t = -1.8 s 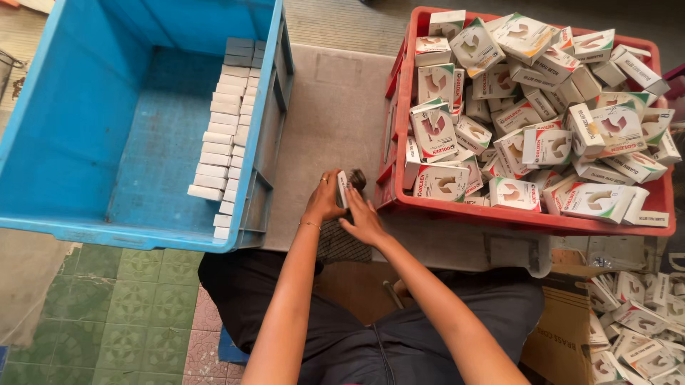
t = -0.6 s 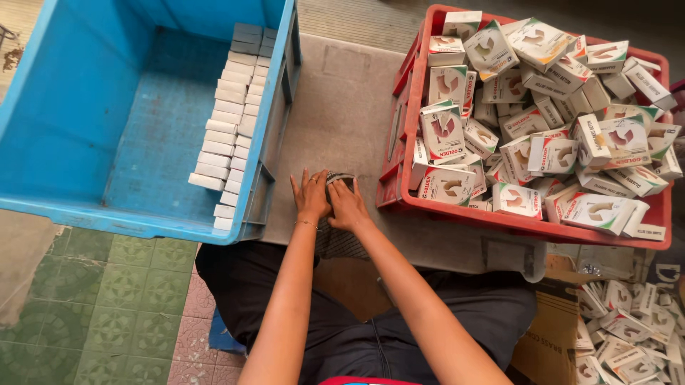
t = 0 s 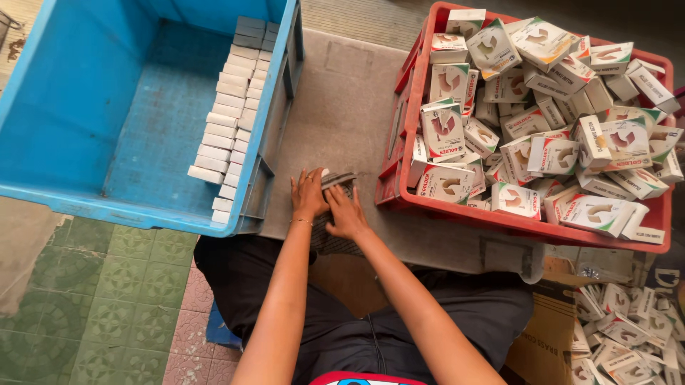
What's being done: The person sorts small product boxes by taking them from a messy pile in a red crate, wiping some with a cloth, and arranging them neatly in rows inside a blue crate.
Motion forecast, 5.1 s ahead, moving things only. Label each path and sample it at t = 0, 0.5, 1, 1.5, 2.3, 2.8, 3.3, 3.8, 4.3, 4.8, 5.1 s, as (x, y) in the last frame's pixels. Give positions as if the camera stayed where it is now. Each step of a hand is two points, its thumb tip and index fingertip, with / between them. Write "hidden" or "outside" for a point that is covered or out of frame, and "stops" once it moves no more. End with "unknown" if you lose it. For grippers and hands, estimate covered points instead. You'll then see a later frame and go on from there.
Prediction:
checkered cloth: (336, 222) (335, 222) (333, 208) (353, 202) (364, 202) stops
small white product box: (324, 174) (333, 187) (331, 189) (329, 191) (317, 181) (229, 125) (184, 158) (207, 186) (211, 172) (212, 184) (210, 187)
left hand: (327, 200)/(322, 169) (334, 212)/(324, 167) (325, 215)/(317, 180) (326, 214)/(314, 179) (311, 180)/(302, 183) (223, 162)/(204, 141) (181, 170)/(162, 153) (198, 153)/(197, 175) (219, 162)/(207, 174) (217, 182)/(182, 174) (200, 157)/(181, 141)
right hand: (329, 224)/(325, 190) (346, 225)/(345, 199) (323, 227)/(320, 196) (349, 158)/(374, 145) (324, 179)/(339, 170) (248, 139)/(263, 103) (173, 172)/(202, 154) (191, 179)/(209, 182) (218, 210)/(228, 211) (253, 248)/(235, 225) (332, 240)/(324, 224)

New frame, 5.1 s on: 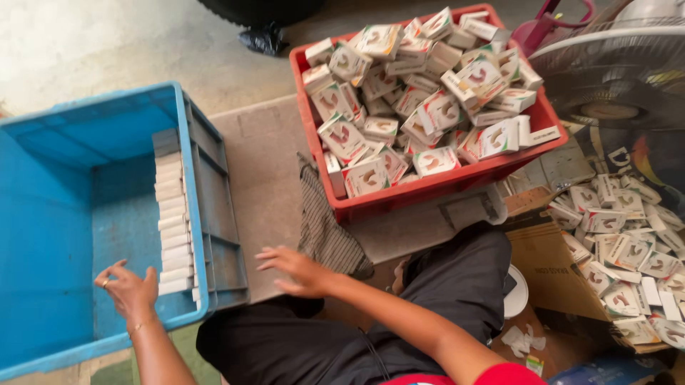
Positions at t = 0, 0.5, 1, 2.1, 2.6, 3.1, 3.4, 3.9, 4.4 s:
checkered cloth: (326, 227) (326, 227) (326, 227) (326, 227) (326, 227) (325, 250) (320, 247) (314, 268) (316, 272)
small white product box: (439, 111) (439, 111) (431, 117) (426, 120) (274, 220) (282, 223) (279, 222) (287, 219) (290, 228)
left hand: (148, 271)/(126, 267) (284, 153)/(265, 145) (427, 135)/(416, 124) (422, 130)/(411, 108) (274, 221)/(255, 210) (293, 242)/(266, 217) (289, 245)/(270, 215) (290, 247)/(272, 219) (283, 245)/(272, 221)
right hand: (276, 282)/(261, 272) (436, 139)/(455, 117) (433, 139)/(459, 114) (436, 155)/(450, 129) (292, 241)/(294, 220) (301, 207)/(304, 193) (292, 194)/(297, 173) (294, 238)/(283, 229) (299, 271)/(281, 243)

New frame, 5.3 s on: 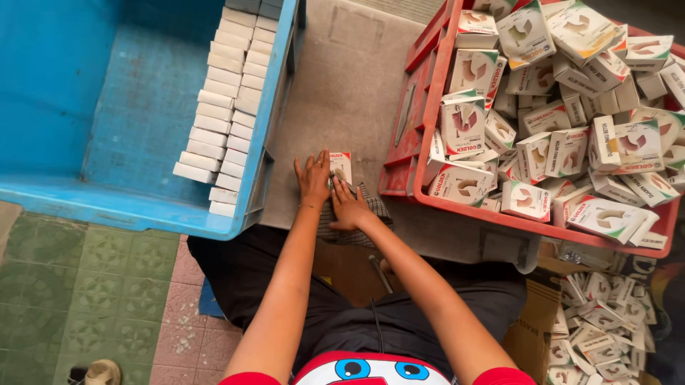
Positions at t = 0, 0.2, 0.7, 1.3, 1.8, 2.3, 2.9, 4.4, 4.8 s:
checkered cloth: (359, 211) (348, 221) (348, 216) (350, 216) (355, 215) (347, 213) stops
left hand: (322, 186)/(325, 149) (323, 185)/(325, 150) (329, 197)/(329, 154) (330, 196)/(329, 155) (331, 199)/(330, 153) (328, 183)/(331, 154) (326, 189)/(323, 148) (325, 187)/(330, 151) (331, 176)/(331, 155)
right hand: (329, 228)/(333, 190) (327, 217)/(329, 179) (337, 199)/(342, 160) (351, 204)/(341, 165) (346, 207)/(353, 175) (330, 205)/(331, 168) (329, 202)/(336, 161) (331, 223)/(327, 181) (340, 215)/(339, 176)

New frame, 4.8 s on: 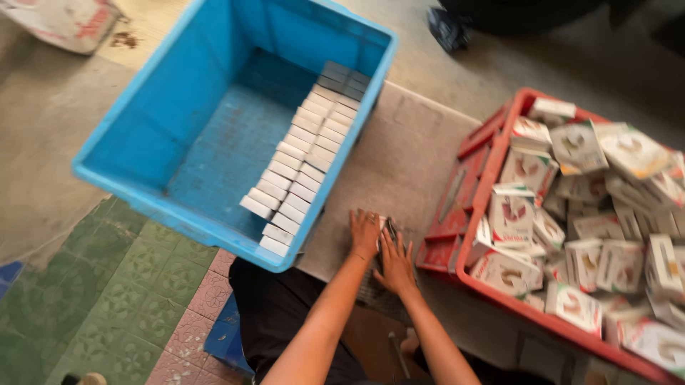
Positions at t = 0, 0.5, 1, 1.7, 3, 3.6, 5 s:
checkered cloth: (383, 273) (383, 309) (376, 309) (381, 312) (418, 303) (409, 285) (418, 255)
small white product box: (382, 227) hidden hidden hidden (391, 247) (384, 237) (374, 243)
left hand: (373, 233)/(377, 214) (390, 247)/(398, 214) (375, 255)/(384, 222) (379, 250)/(386, 222) (383, 271)/(385, 229) (372, 260)/(370, 233) (406, 384)/(412, 334)
right hand: (375, 272)/(382, 235) (382, 267)/(397, 240) (370, 276)/(377, 240) (376, 280)/(384, 243) (377, 286)/(399, 248) (368, 286)/(373, 245) (375, 254)/(383, 222)

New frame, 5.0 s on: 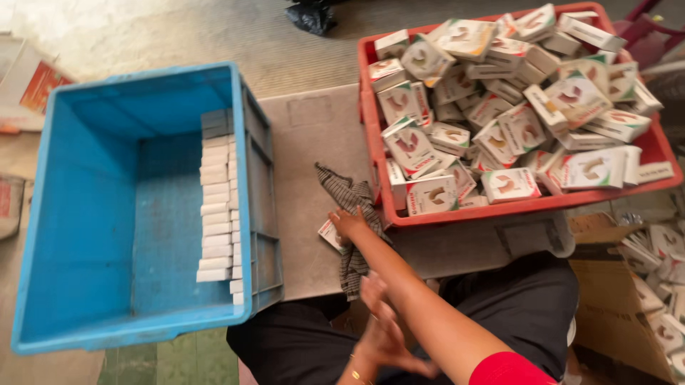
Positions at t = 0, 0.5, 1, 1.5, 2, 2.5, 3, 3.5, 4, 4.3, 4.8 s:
small white product box: (333, 234) (333, 233) (327, 220) (200, 226) (221, 268) (185, 265) (219, 273) (220, 284) (212, 283) (217, 279) (217, 279)
left hand: (404, 335)/(378, 293) outside/(405, 335) (319, 218)/(318, 218) (194, 262)/(168, 241) (199, 244)/(191, 268) (173, 250)/(165, 264) (207, 255)/(202, 269) (204, 257)/(203, 270) (201, 245)/(202, 259) (209, 230)/(192, 233) (187, 228)/(169, 220)
right hand: (338, 242)/(330, 212) (337, 241)/(335, 212) (322, 210)/(331, 210) (210, 237)/(211, 209) (202, 289)/(218, 276) (195, 282)/(200, 263) (216, 278)/(220, 275) (228, 238)/(227, 224) (225, 236)/(227, 227) (210, 241)/(218, 231) (293, 270)/(262, 248)

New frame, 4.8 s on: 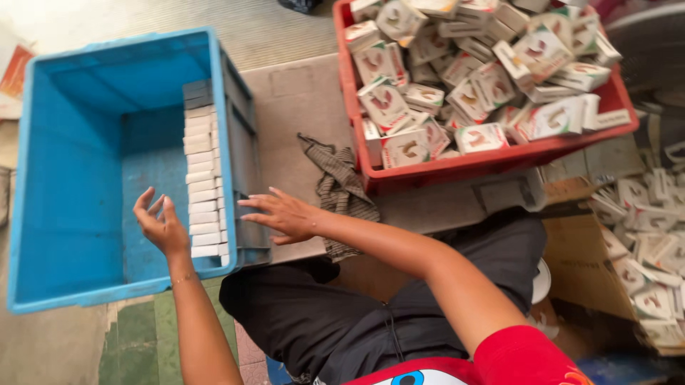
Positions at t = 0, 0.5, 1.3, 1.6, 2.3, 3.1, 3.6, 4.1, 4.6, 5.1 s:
checkered cloth: (342, 192) (342, 192) (342, 192) (342, 192) (342, 192) (342, 192) (337, 205) (329, 218) (336, 219) (346, 220)
small white product box: (513, 64) (513, 64) (491, 76) (485, 78) (440, 72) (295, 192) (300, 182) (309, 183) (313, 184) (317, 185)
left hand: (167, 198)/(148, 191) (315, 134)/(302, 120) (462, 113)/(469, 75) (463, 118)/(457, 78) (451, 93)/(419, 62) (283, 195)/(272, 187) (308, 207)/(283, 173) (307, 192)/(297, 170) (303, 190)/(301, 177) (312, 197)/(304, 178)
right hand: (273, 235)/(241, 213) (444, 104)/(448, 86) (485, 104)/(504, 99) (482, 95)/(503, 96) (452, 97)/(456, 87) (316, 202)/(313, 187) (319, 170)/(308, 160) (310, 178)/(302, 172) (313, 220)/(300, 195) (322, 222)/(304, 204)

